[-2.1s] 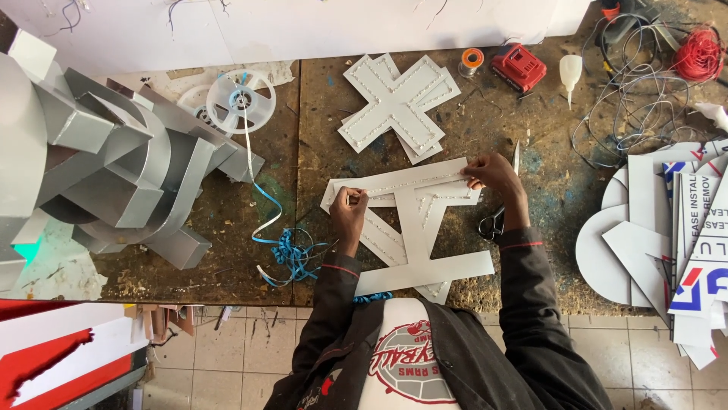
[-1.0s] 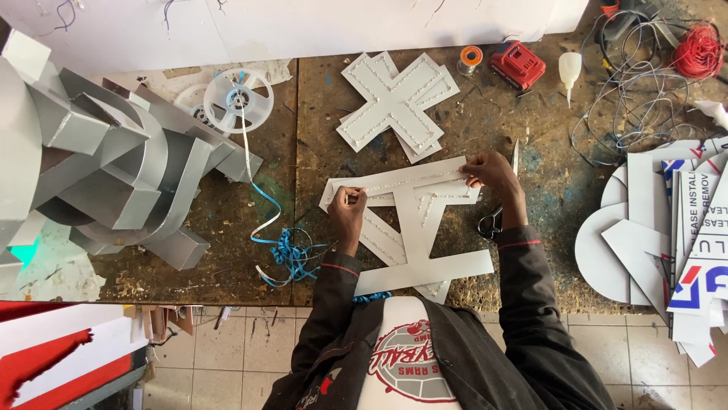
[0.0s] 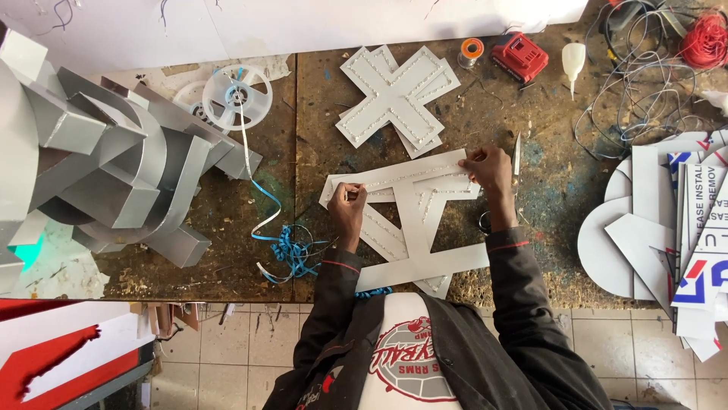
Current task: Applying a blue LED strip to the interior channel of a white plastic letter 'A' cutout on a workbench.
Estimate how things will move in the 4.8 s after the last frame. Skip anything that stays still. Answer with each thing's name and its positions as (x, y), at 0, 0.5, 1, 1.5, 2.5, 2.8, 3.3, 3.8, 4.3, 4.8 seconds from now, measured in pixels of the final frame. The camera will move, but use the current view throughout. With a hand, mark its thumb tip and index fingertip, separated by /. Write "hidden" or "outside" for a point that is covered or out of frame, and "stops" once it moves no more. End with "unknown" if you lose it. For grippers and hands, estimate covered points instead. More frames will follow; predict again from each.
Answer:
LED strip with blue backing: (412, 177) (410, 175) (410, 177) (393, 180) (386, 185) (389, 186) (387, 190) (370, 190) (397, 224) (411, 214)
left hand: (361, 187)/(359, 192) (363, 185)/(360, 190) (365, 185)/(360, 190) (364, 183)/(360, 185) (371, 211)/(368, 194) (382, 217)/(364, 197) (363, 202)/(363, 202) (328, 199)/(327, 200) (393, 245)/(396, 243) (382, 192)/(374, 166)
right hand: (462, 163)/(468, 161) (462, 162)/(462, 161) (434, 177)/(442, 163) (400, 197)/(414, 173) (401, 193)/(414, 174) (398, 193)/(417, 172) (396, 196)/(413, 177) (395, 195)/(413, 171) (419, 212)/(403, 213) (418, 221)/(403, 221)

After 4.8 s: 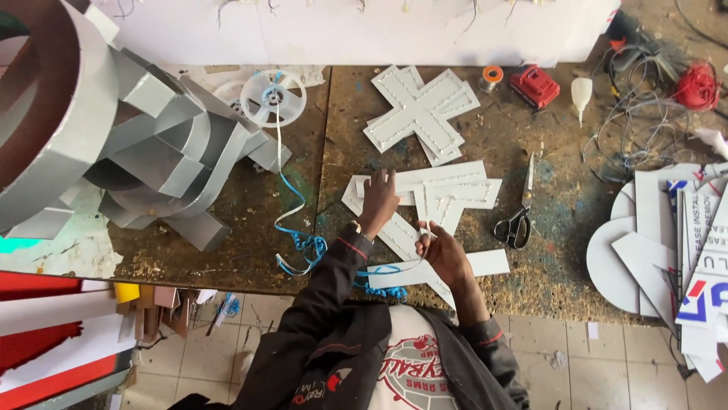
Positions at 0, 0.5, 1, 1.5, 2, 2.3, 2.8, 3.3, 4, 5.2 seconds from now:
white letter H cutout: (430, 223) (424, 208) (420, 218) (427, 223) stops
LED strip with blue backing: (427, 216) (429, 222) (422, 227) (415, 239) (407, 236) (397, 237) (419, 220) stops
left hand: (398, 196)/(392, 171) (378, 203)/(371, 185) (375, 225)/(357, 207) (385, 245)/(364, 230) (384, 219)/(385, 226) (385, 222)/(383, 223) (383, 219)/(384, 219) (384, 219)/(385, 221) (383, 222)/(382, 222) (383, 225)/(377, 220)
right hand: (433, 223)/(418, 223) (442, 233)/(424, 224) (434, 232)/(419, 229) (432, 241)/(427, 245) (418, 257)/(415, 257) (405, 262)/(398, 255) (448, 225)/(449, 226) (464, 220)/(465, 228) (463, 213)/(463, 219) (466, 221)/(471, 226)

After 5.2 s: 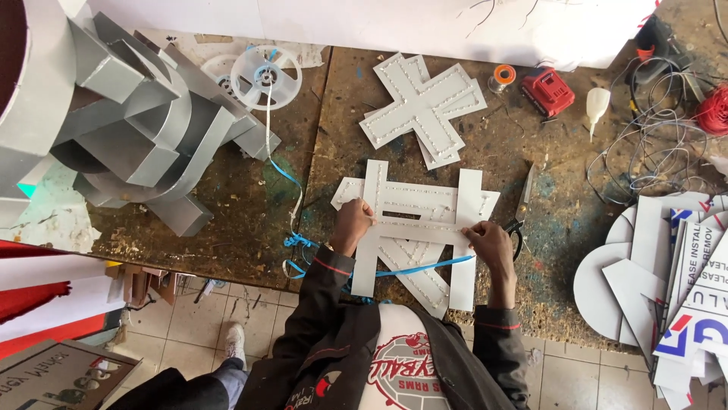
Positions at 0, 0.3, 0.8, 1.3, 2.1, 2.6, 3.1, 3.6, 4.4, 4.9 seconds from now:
LED strip with blue backing: (419, 225) (418, 226) (418, 226) (418, 225) (423, 223) (427, 224) (428, 224) (436, 231) stops
white letter A cutout with printed film: (698, 298) (698, 298) (698, 298) (698, 298) (698, 298) (698, 298) (698, 298) (698, 298) outside outside
left hand: (377, 223)/(372, 217) (378, 222)/(372, 216) (374, 221)/(370, 215) (374, 222)/(370, 215) (390, 233)/(388, 218) (414, 258)/(393, 224) (409, 257)/(393, 220) (457, 306)/(451, 283) (559, 387)/(553, 377) outside
right hand: (463, 230)/(467, 235) (463, 232)/(467, 234) (463, 229)/(467, 233) (462, 230)/(466, 233) (461, 228)/(466, 233) (464, 222)/(468, 239) (469, 237)/(487, 227) (458, 284)/(456, 273) (653, 332)/(690, 328) (666, 395)/(710, 376)

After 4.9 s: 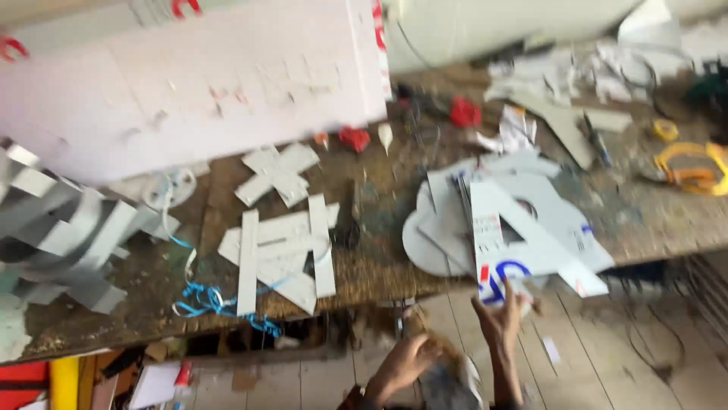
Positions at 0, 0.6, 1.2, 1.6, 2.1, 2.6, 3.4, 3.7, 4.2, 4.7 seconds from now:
white letter A cutout with printed film: (518, 237) (592, 201) (661, 148) (655, 124) (682, 81) (589, 162) outside outside outside outside
left hand: (442, 350)/(440, 350) (528, 269)/(540, 258) (545, 216)/(567, 228) (555, 210)/(561, 214) (560, 203)/(570, 212) (532, 239)/(528, 227) (663, 234)/(653, 225) (688, 264)/(646, 247) outside outside
right hand: (475, 299)/(502, 273) (537, 322)/(545, 268) (555, 289)/(555, 285) (556, 269)/(556, 267) (579, 250)/(578, 245) (582, 212)/(598, 233) outside outside outside outside

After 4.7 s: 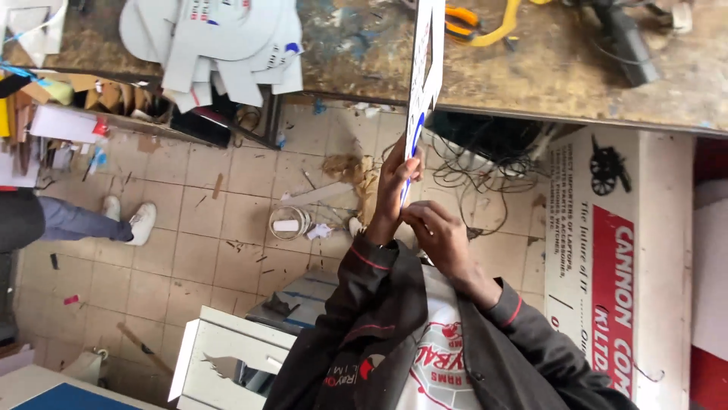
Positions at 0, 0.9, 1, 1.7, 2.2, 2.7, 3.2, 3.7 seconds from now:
white letter A cutout with printed film: (425, 63) (449, 43) (452, 31) (423, 45) (419, 46) (415, 42) (403, 46) (424, 62)
left hand: (417, 159)/(419, 131) (422, 143)/(432, 141) (422, 138)/(432, 137) (401, 135)/(410, 117) (396, 137)/(409, 123) (379, 123)/(398, 131) (373, 128)/(393, 133) (371, 143)/(392, 147)
right hand: (404, 214)/(403, 213) (405, 211)/(407, 208) (403, 205)/(404, 202) (376, 192)/(375, 189) (382, 189)/(380, 186) (376, 190)/(375, 186) (400, 179)/(400, 179) (369, 191)/(384, 164)

